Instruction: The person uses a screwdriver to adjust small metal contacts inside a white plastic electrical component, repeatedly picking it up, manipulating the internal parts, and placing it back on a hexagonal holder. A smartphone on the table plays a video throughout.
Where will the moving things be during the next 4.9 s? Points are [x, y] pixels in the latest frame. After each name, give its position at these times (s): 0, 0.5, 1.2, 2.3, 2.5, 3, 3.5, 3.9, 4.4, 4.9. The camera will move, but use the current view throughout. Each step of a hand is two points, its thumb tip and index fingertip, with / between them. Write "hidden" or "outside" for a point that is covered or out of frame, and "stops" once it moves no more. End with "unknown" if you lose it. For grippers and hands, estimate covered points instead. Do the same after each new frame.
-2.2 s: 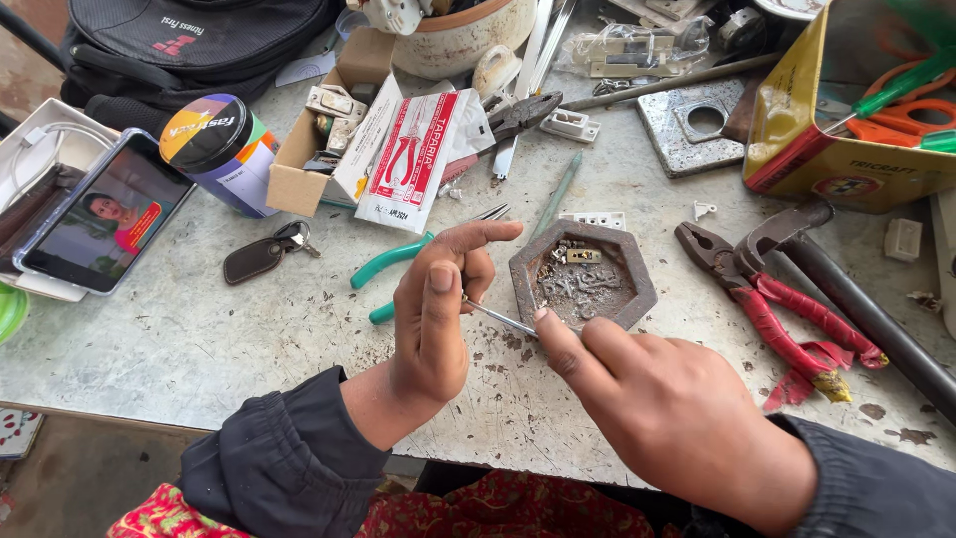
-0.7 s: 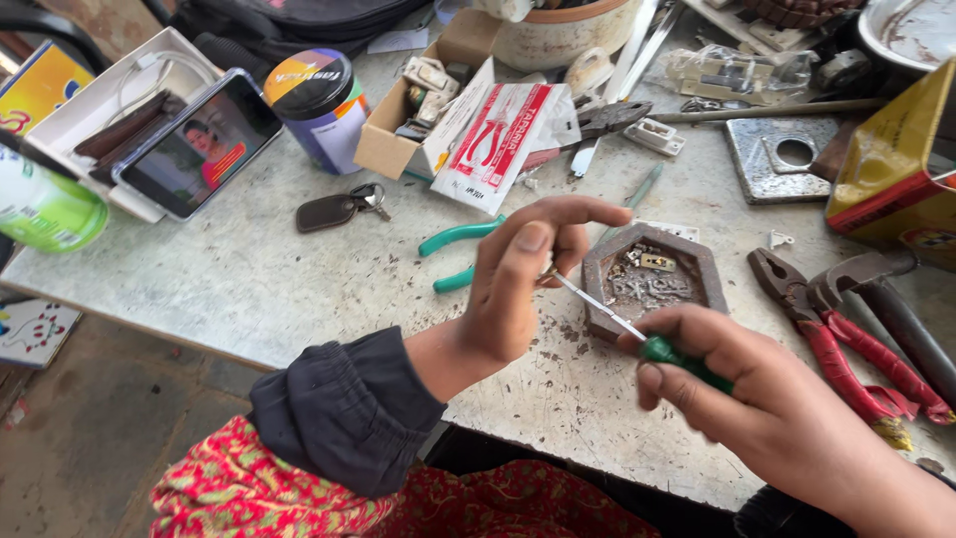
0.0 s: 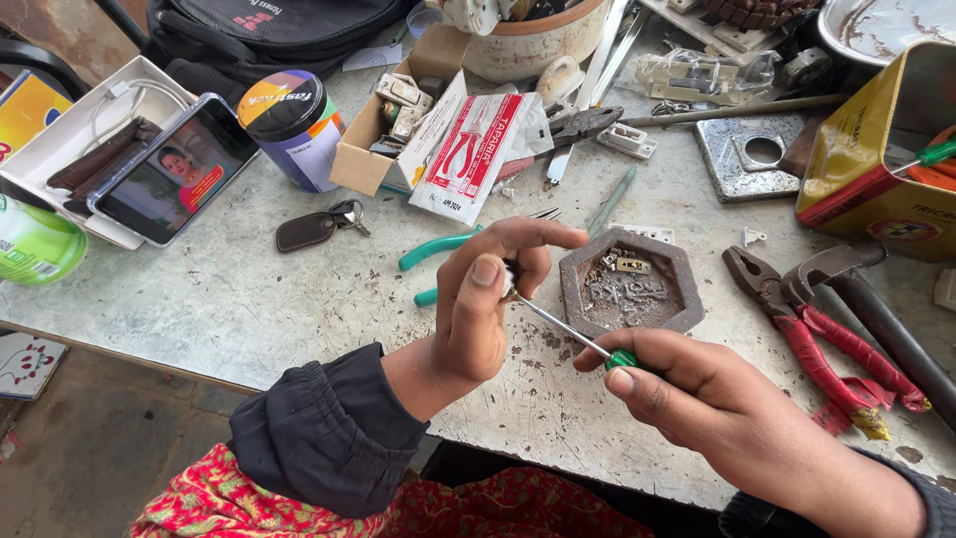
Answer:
green-handled screwdriver: [614, 359] [604, 347] [604, 328] [637, 306] [634, 315] [614, 344] [603, 346] [603, 340] [612, 338] [618, 334]
white plastic electrical switch: [506, 281] [523, 285] hidden [507, 249] [503, 255] [498, 276] [509, 275] [504, 276] [512, 278] [519, 280]
left hand: [490, 255]/[568, 240] [508, 251]/[575, 216] [526, 239]/[569, 241] [557, 233]/[564, 210] [539, 239]/[571, 222] [469, 239]/[565, 243] [489, 233]/[563, 227] [483, 234]/[557, 220] [491, 243]/[562, 211] [496, 252]/[569, 217]
right hand: [618, 382]/[593, 366] [612, 385]/[604, 334] [618, 366]/[607, 322] [689, 313]/[641, 296] [670, 335]/[643, 324] [640, 369]/[619, 349] [613, 382]/[610, 336] [619, 374]/[608, 311] [611, 368]/[613, 326] [617, 353]/[627, 342]

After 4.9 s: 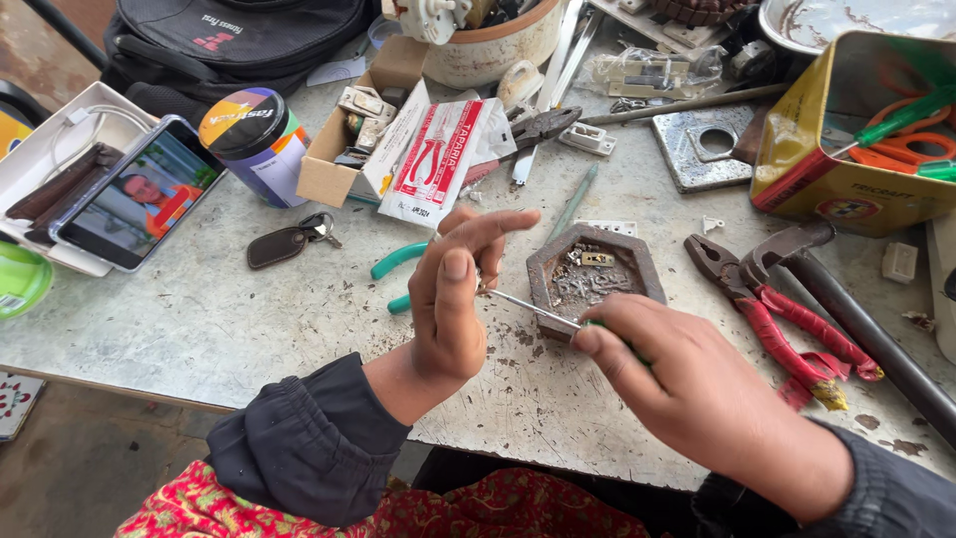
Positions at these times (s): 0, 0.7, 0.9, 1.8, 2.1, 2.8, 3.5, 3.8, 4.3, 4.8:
green-handled screwdriver: [583, 327] [584, 325] [581, 326] [579, 319] [582, 319] [582, 318] [583, 310] stops
left hand: [452, 252]/[524, 215] [455, 250]/[523, 213] [460, 248]/[526, 210] [447, 242]/[513, 200] [454, 245]/[520, 201] [449, 239]/[518, 210] stops
right hand: [582, 345]/[592, 334] [576, 346]/[583, 320] [580, 352]/[588, 334] [589, 345]/[578, 295] [574, 342]/[587, 325] [584, 342]/[592, 308] [588, 331]/[586, 291] [587, 329]/[599, 297] stops

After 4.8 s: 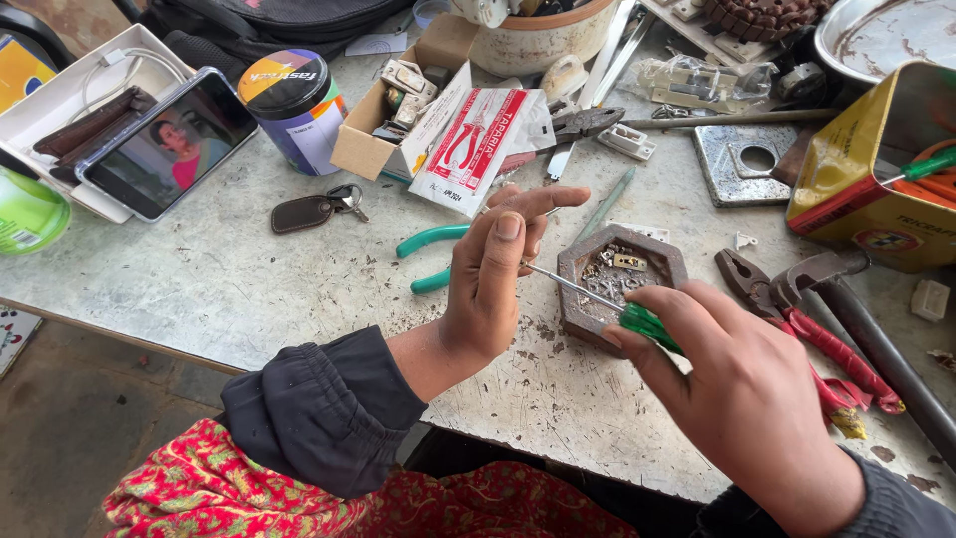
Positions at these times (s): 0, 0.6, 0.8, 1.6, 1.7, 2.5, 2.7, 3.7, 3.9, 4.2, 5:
green-handled screwdriver: [626, 312] [628, 303] [627, 311] [727, 268] [724, 272] [711, 284] [730, 280] [728, 276] [703, 297] [688, 302] [700, 300]
white plastic electrical switch: hidden hidden hidden hidden hidden hidden hidden [563, 203] [564, 206] [576, 212] [615, 233]
left hand: [504, 213]/[574, 198] [505, 209]/[574, 188] [508, 206]/[577, 189] [613, 171]/[680, 159] [607, 172]/[673, 160] [599, 163]/[661, 161] [616, 171]/[671, 173] [565, 120]/[652, 179] [561, 120]/[658, 179] [579, 134]/[664, 185] [616, 194]/[651, 209]
right hand: [622, 337]/[636, 301] [628, 326]/[634, 284] [627, 338]/[631, 298] [730, 296]/[736, 260] [720, 295]/[729, 258] [698, 302]/[732, 285] [722, 294]/[743, 266] [716, 302]/[726, 270] [686, 324]/[687, 284] [673, 326]/[671, 287] [683, 323]/[675, 283]

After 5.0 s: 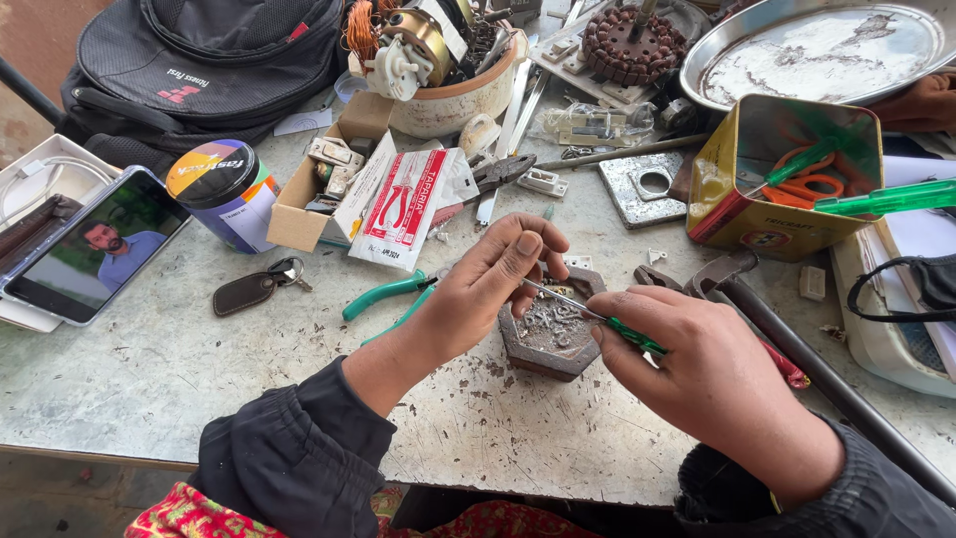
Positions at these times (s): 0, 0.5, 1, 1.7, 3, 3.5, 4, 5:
green-handled screwdriver: [611, 321] [602, 297] [605, 296] [587, 288] [618, 302] [632, 320] [610, 298] [561, 311]
white plastic electrical switch: [530, 272] [513, 245] [503, 224] [502, 248] [523, 272] [502, 311] [481, 250] [488, 270]
left hand: [523, 239]/[558, 247] [503, 221]/[530, 202] [483, 204]/[513, 181] [494, 216]/[541, 202] [515, 235]/[560, 223] [527, 264]/[577, 304] [476, 206]/[531, 209] [483, 219]/[518, 226]
right hand: [600, 344]/[589, 309] [590, 320]/[595, 295] [598, 314]/[590, 276] [597, 319]/[573, 272] [621, 329]/[574, 276] [627, 349]/[597, 307] [605, 320]/[579, 279] [568, 340]/[541, 291]

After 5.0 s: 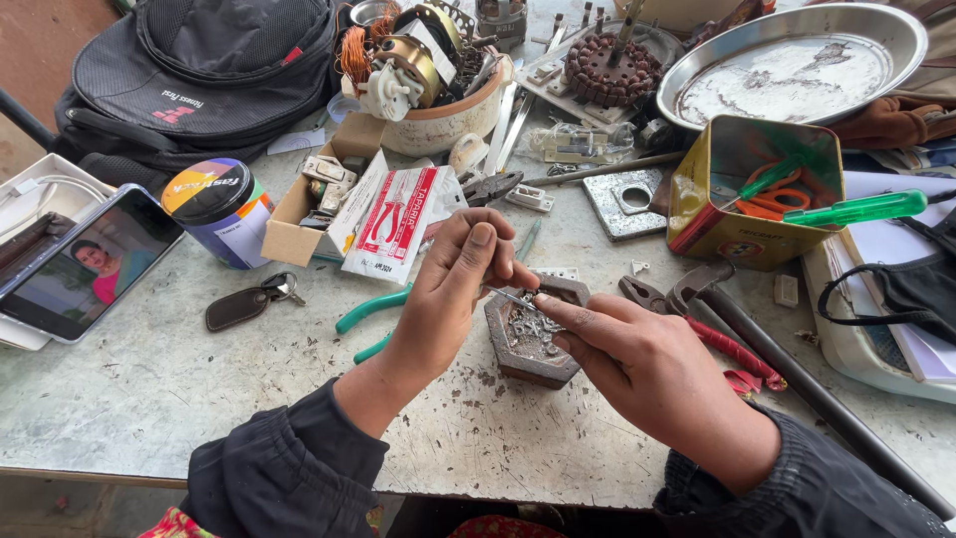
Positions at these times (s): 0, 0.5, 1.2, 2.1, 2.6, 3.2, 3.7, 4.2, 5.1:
green-handled screwdriver: [553, 320] [546, 323] [580, 302] [571, 323] [572, 327] [558, 334] [567, 328] [553, 325] [626, 303]
white plastic electrical switch: [481, 281] [475, 271] [511, 278] [464, 265] [468, 269] [473, 273] [482, 273] [476, 290] [513, 284]
left hand: [477, 231]/[509, 239] [455, 228]/[480, 225] [510, 270]/[503, 242] [430, 216]/[500, 210] [478, 243]/[523, 241] [434, 236]/[492, 248] [458, 232]/[513, 231] [460, 246]/[494, 260] [494, 250]/[516, 250]
right hand: [560, 347]/[533, 300] [550, 350]/[527, 300] [542, 351]/[570, 290] [556, 348]/[559, 315] [558, 350]/[553, 314] [547, 354]/[542, 317] [561, 348]/[553, 311] [550, 344]/[546, 310] [616, 320]/[609, 297]

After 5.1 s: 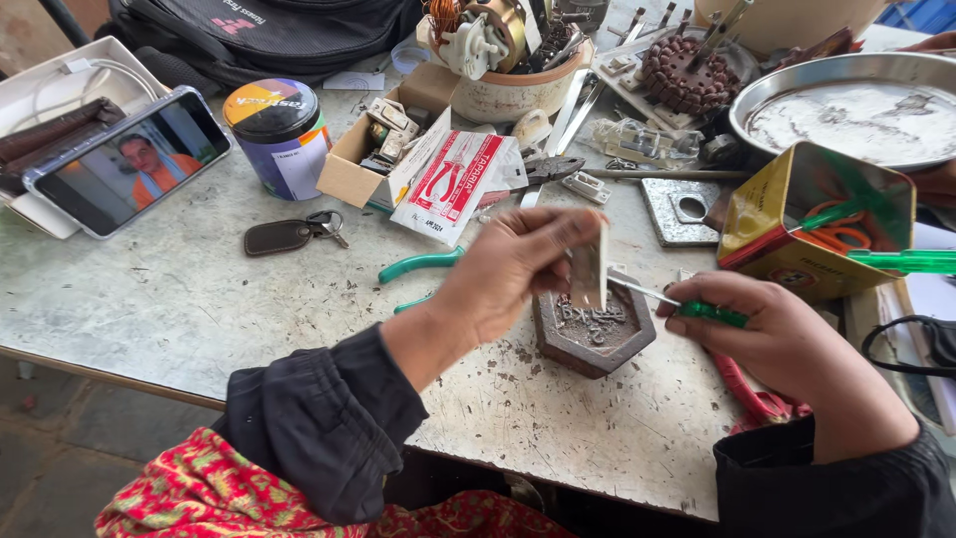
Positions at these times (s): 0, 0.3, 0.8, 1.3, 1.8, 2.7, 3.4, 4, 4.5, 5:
green-handled screwdriver: [683, 306] [687, 281] [680, 272] [672, 263] stops
white plastic electrical switch: [592, 263] [617, 244] [630, 261] [601, 242] [600, 318] [611, 330] [611, 327] stops
claw hammer: [829, 390] [829, 390] [829, 390] [829, 390] [826, 372] [943, 427] outside [766, 393] [939, 412] [877, 428]
left hand: [582, 225]/[598, 231] [590, 229]/[594, 225] [616, 270]/[614, 255] [596, 256]/[604, 220] [593, 326]/[606, 299] [589, 332]/[608, 302] [589, 331]/[614, 268] [593, 330]/[614, 261] [594, 333]/[614, 270] [609, 345]/[611, 305]
right hand: [672, 321]/[666, 298] [669, 280]/[671, 243] [652, 286]/[644, 250] [620, 331]/[574, 305] [762, 333]/[777, 307] [892, 419]/[892, 349] [795, 436]/[782, 392] [799, 444]/[808, 379] [803, 432]/[815, 382] [856, 455]/[885, 390]

